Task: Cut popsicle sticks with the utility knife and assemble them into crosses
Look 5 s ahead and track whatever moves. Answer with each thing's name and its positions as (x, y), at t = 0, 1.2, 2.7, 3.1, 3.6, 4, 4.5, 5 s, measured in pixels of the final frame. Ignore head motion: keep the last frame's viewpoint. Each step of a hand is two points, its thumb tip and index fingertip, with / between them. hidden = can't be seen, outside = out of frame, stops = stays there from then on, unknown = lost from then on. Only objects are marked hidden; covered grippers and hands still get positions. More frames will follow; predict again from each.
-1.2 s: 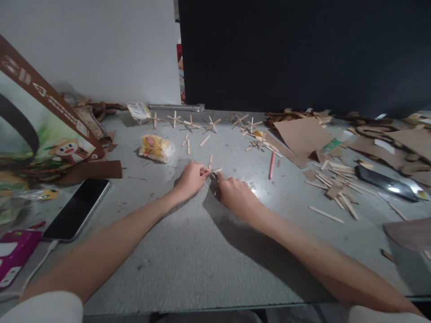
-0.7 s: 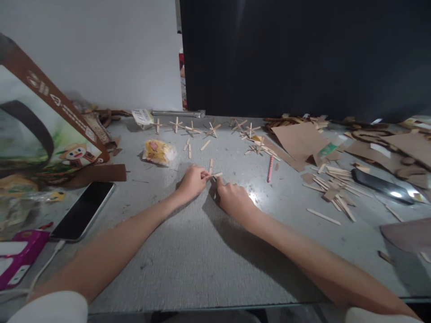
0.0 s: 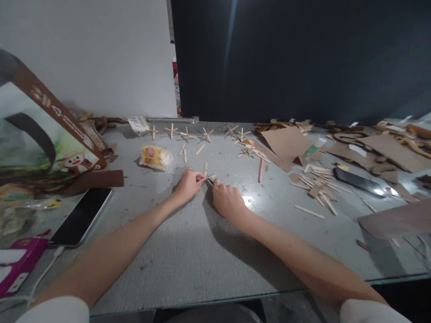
black and yellow utility knife: (211, 183) (231, 176) (235, 184) (238, 180) (236, 184) (232, 189) (238, 181) (232, 192)
wooden popsicle stick: (209, 178) (212, 180) (219, 193) (219, 189) (213, 191) (215, 188) (222, 197) (220, 198)
left hand: (205, 179)/(205, 182) (211, 181)/(210, 184) (219, 197)/(216, 201) (218, 190)/(212, 203) (214, 181)/(209, 197) (215, 183)/(213, 185) (215, 193)/(218, 198) (215, 191)/(216, 195)
right hand: (219, 191)/(217, 191) (221, 177)/(230, 183) (224, 186)/(234, 190) (230, 181)/(237, 186) (224, 187)/(229, 194) (218, 188)/(224, 196) (228, 179)/(237, 189) (224, 198)/(236, 202)

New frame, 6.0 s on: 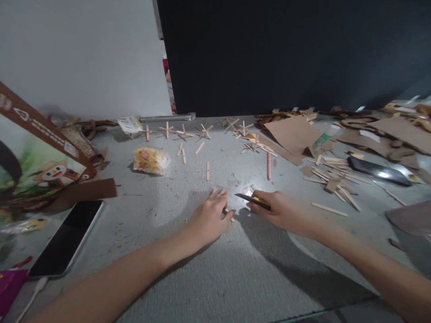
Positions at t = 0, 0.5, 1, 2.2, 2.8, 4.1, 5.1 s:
black and yellow utility knife: (257, 202) (252, 209) (245, 209) (241, 209) (241, 212) (241, 215) (237, 215)
left hand: (233, 212)/(234, 201) (232, 211)/(233, 199) (234, 220)/(232, 197) (232, 222)/(232, 201) stops
right hand: (249, 203)/(259, 210) (252, 212)/(260, 217) (244, 210)/(252, 214) (243, 210)/(250, 213) (241, 213)/(249, 220) (244, 216)/(250, 219) (257, 220)/(250, 220)

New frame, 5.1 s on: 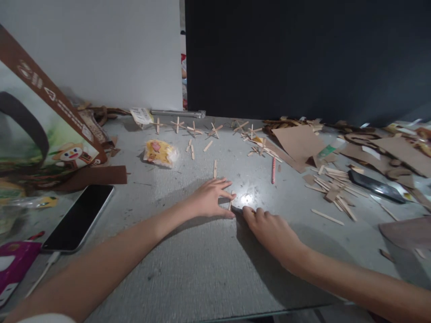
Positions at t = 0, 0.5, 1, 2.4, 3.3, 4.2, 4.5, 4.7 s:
black and yellow utility knife: (240, 213) (251, 201) (246, 192) (249, 190) (247, 197) (244, 195) (245, 194) (252, 193)
wooden popsicle stick: (230, 205) (229, 201) (229, 195) (232, 186) (230, 182) stops
left hand: (235, 219)/(234, 201) (235, 219)/(236, 193) (231, 210)/(233, 185) (237, 202)/(233, 179) (234, 197)/(233, 168) (233, 195)/(227, 166) (233, 193)/(226, 166) (234, 196)/(230, 168)
right hand: (259, 219)/(251, 218) (265, 208)/(260, 209) (235, 188)/(237, 198) (234, 190)/(234, 199) (243, 196)/(246, 200) (241, 196)/(245, 200) (243, 194)/(247, 198) (239, 189)/(241, 194)

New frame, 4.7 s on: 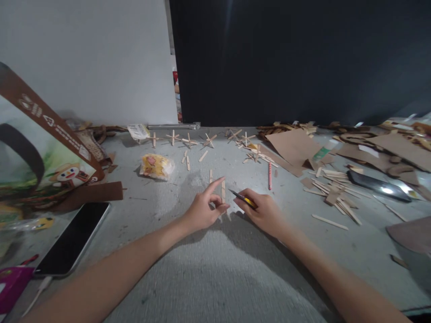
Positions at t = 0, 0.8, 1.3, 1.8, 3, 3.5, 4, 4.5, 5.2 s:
black and yellow utility knife: (248, 202) (252, 193) (254, 194) (236, 200) stops
wooden popsicle stick: (224, 192) (231, 200) (233, 196) (232, 189) stops
left hand: (230, 207)/(224, 178) (229, 208)/(233, 197) (229, 204)/(228, 209) (230, 195)/(228, 203) (230, 198)/(226, 209) stops
right hand: (235, 199)/(238, 204) (235, 189)/(238, 197) (239, 189)/(241, 197) (238, 200)/(227, 199) (240, 196)/(232, 202) (239, 196)/(229, 199) stops

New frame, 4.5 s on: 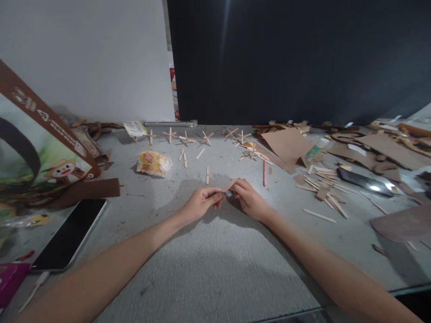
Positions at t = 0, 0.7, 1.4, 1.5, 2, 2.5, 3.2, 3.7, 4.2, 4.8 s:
black and yellow utility knife: (232, 194) (231, 193) (231, 193) (231, 193) (231, 194) (231, 192) (237, 183) (239, 188) (241, 190) (232, 194)
wooden popsicle stick: (228, 187) (227, 186) (227, 187) (227, 186) (227, 187) (227, 186) (218, 174) (222, 177) (227, 189) (229, 186)
left hand: (226, 194)/(223, 204) (225, 194)/(221, 205) (225, 194)/(224, 203) (225, 194)/(222, 204) (227, 195)/(222, 206) (226, 193)/(224, 203) (218, 183)/(218, 183) (221, 184)/(219, 188) (228, 194)/(223, 200) (226, 192)/(225, 197)
right hand: (235, 192)/(224, 195) (235, 192)/(223, 195) (235, 193)/(222, 193) (235, 193)/(223, 195) (235, 193)/(224, 195) (233, 192)/(223, 193) (239, 186)/(232, 186) (231, 188)/(230, 188) (228, 186)/(233, 192) (233, 193)/(224, 195)

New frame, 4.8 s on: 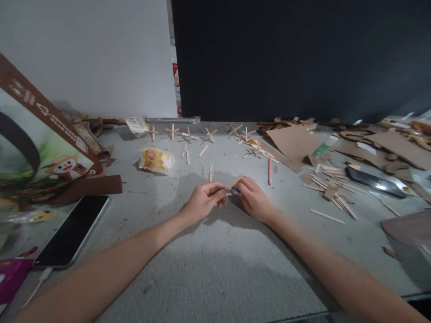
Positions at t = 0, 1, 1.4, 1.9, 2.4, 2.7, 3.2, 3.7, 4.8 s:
left hand: (230, 190)/(230, 195) (231, 192)/(229, 202) (232, 196)/(230, 203) (231, 196)/(226, 208) (232, 197)/(225, 210) (232, 198)/(225, 211) (233, 198)/(225, 211) (234, 199)/(225, 212) (233, 195)/(230, 208)

